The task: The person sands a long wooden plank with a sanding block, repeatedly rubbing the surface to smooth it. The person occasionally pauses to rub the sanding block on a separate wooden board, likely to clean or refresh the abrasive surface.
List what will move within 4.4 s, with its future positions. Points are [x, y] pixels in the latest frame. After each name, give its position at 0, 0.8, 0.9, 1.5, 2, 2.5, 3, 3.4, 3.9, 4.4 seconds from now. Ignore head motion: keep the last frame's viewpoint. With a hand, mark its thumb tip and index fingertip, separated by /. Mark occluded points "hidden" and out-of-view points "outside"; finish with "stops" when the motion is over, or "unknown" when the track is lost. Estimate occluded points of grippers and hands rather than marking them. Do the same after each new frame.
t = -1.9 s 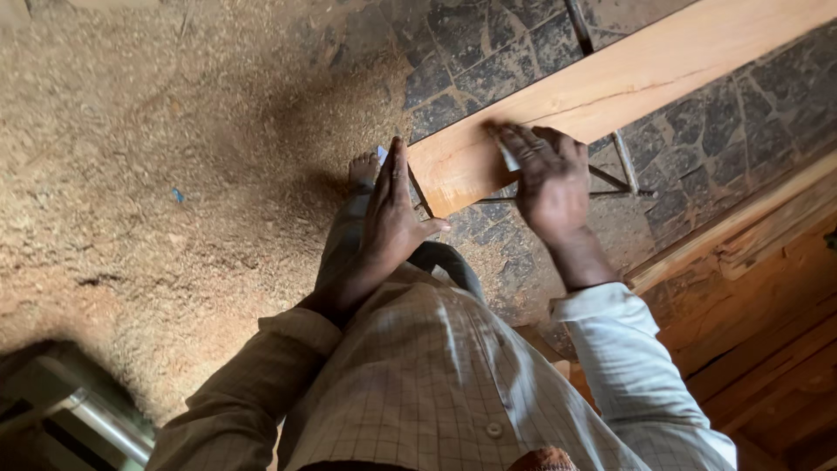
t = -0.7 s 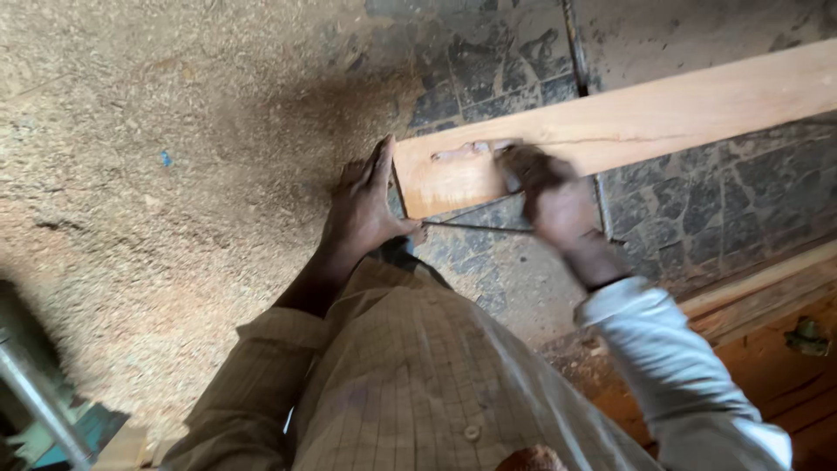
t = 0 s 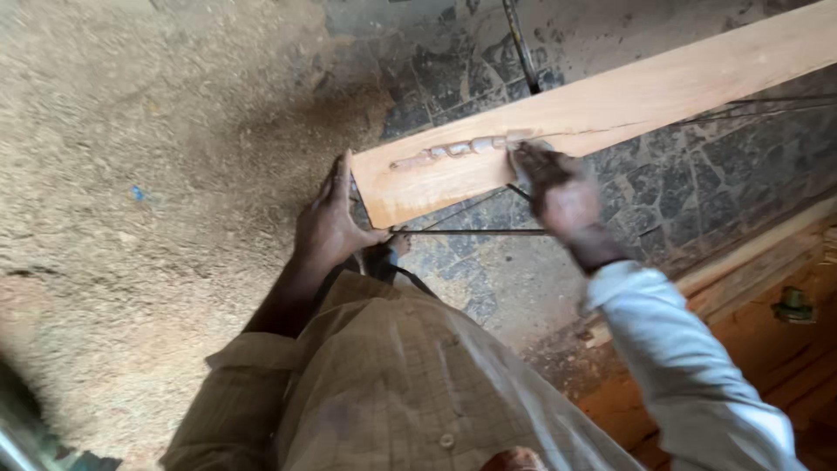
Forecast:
small flat metal scraper (sanding tool): [518, 160] [398, 185] [435, 192] [554, 146] [578, 141] [595, 128] [531, 163] [480, 169] [446, 175] [492, 170]
right hand: [548, 154]/[545, 152] [406, 199]/[398, 188] [458, 204]/[443, 192] [564, 164]/[552, 149] [598, 164]/[582, 137] [613, 121]/[612, 125] [528, 168]/[523, 154] [499, 183]/[484, 156] [453, 195]/[436, 161] [507, 183]/[498, 162]

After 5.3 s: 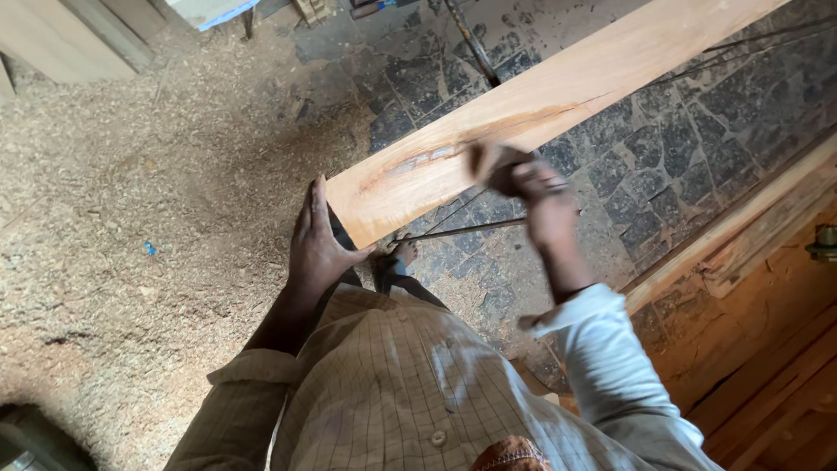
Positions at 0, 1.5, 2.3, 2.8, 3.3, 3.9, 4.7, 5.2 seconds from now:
small flat metal scraper (sanding tool): [500, 169] [488, 206] [508, 164] [461, 155] [462, 175] [416, 180] [494, 160] [409, 198]
right hand: [522, 169]/[518, 167] [497, 201]/[495, 208] [524, 158]/[516, 161] [458, 160]/[468, 146] [470, 178]/[472, 182] [426, 185]/[429, 170] [506, 187]/[484, 162] [435, 208]/[430, 194]

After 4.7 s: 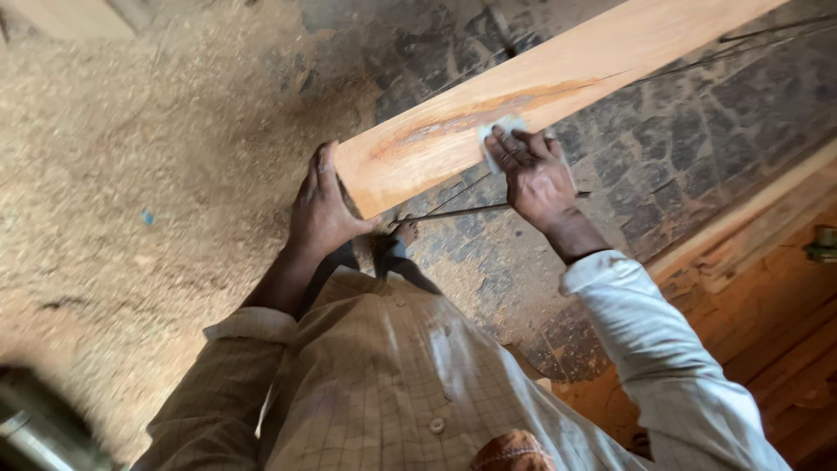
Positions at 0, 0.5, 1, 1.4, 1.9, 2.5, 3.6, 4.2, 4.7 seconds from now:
small flat metal scraper (sanding tool): [501, 141] [414, 177] [523, 135] [381, 222] outside outside outside outside outside
left hand: [375, 223]/[325, 145] [375, 230]/[317, 148] [356, 229]/[323, 142] [336, 242]/[312, 148] [286, 263]/[309, 245] [148, 431]/[184, 424] outside [92, 424]/[104, 423] [266, 284]/[282, 275]
right hand: [512, 169]/[491, 142] [440, 188]/[435, 173] [516, 145]/[516, 132] [384, 239]/[388, 224] outside outside outside outside outside

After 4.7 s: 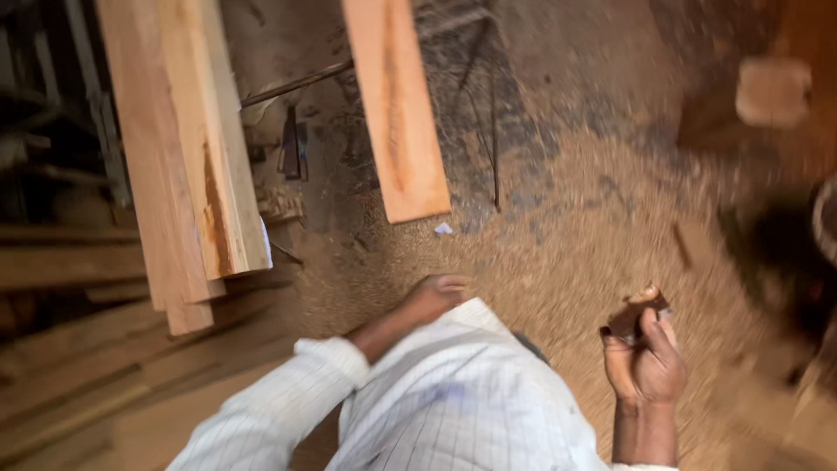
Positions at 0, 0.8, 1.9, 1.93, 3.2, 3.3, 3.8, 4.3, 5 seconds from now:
small flat metal scraper (sanding tool): [638, 314] outside outside outside [407, 5] [412, 9] outside [412, 85] outside
left hand: [467, 294]/[468, 283] [459, 194]/[382, 222] [465, 195]/[389, 219] [466, 195]/[389, 219] [461, 189]/[382, 215] [461, 196]/[381, 220] [466, 194]/[387, 218] stops
right hand: [648, 310]/[646, 294] outside outside outside outside outside/[398, 7] outside [425, 70]/[412, 73] outside

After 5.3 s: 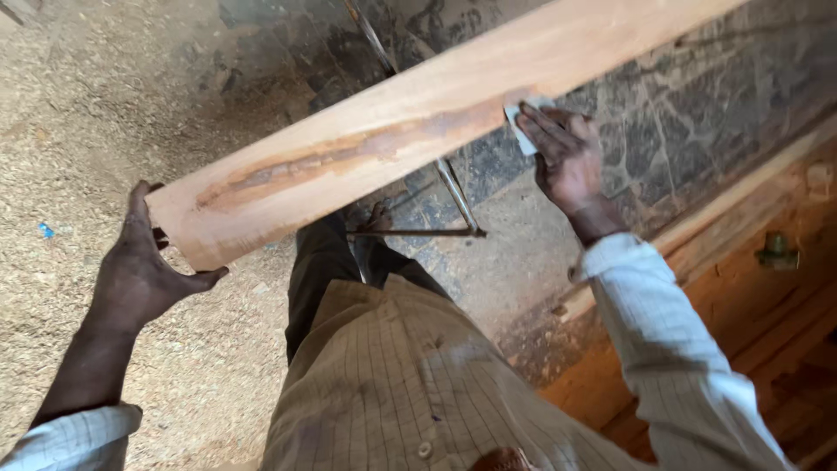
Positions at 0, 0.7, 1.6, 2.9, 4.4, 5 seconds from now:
small flat metal scraper (sanding tool): [528, 123] [440, 149] [550, 122] [599, 70] [262, 131] [499, 210]
right hand: [540, 127]/[519, 106] [455, 172]/[439, 143] [556, 132]/[535, 119] [619, 71]/[619, 66] [264, 117]/[260, 102] [513, 204]/[505, 190]

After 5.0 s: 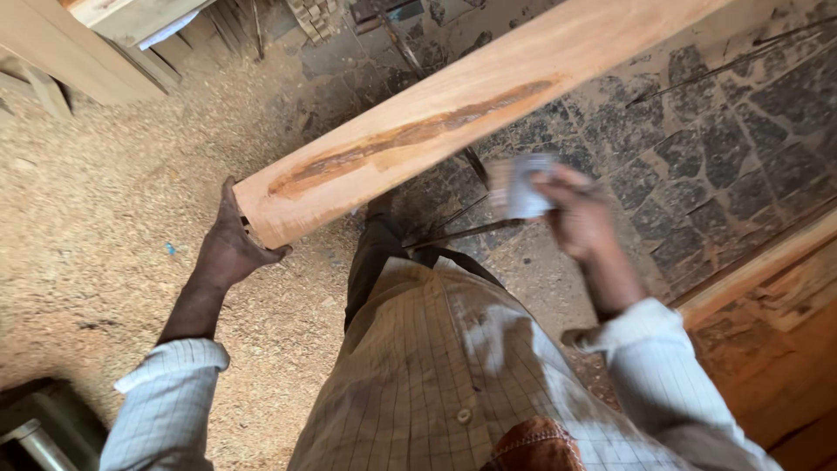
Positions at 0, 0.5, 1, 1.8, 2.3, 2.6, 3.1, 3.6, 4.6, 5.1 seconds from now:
small flat metal scraper (sanding tool): [523, 186] hidden hidden [720, 273] [756, 51] [718, 32] [732, 34] outside outside outside
left hand: [291, 253]/[224, 175] [290, 247]/[234, 174] [287, 248]/[235, 179] [324, 243]/[262, 172] [648, 187]/[646, 136] [628, 104]/[634, 55] [601, 96]/[598, 65] [596, 98]/[587, 69] [596, 95]/[597, 69] [587, 103]/[575, 89]
right hand: [535, 178]/[528, 168] [579, 311]/[566, 310] outside/[454, 467] [733, 275]/[737, 257] [747, 65]/[749, 40] [713, 67]/[709, 29] [732, 50]/[729, 19] [769, 13]/outside [818, 2]/outside [812, 7]/outside

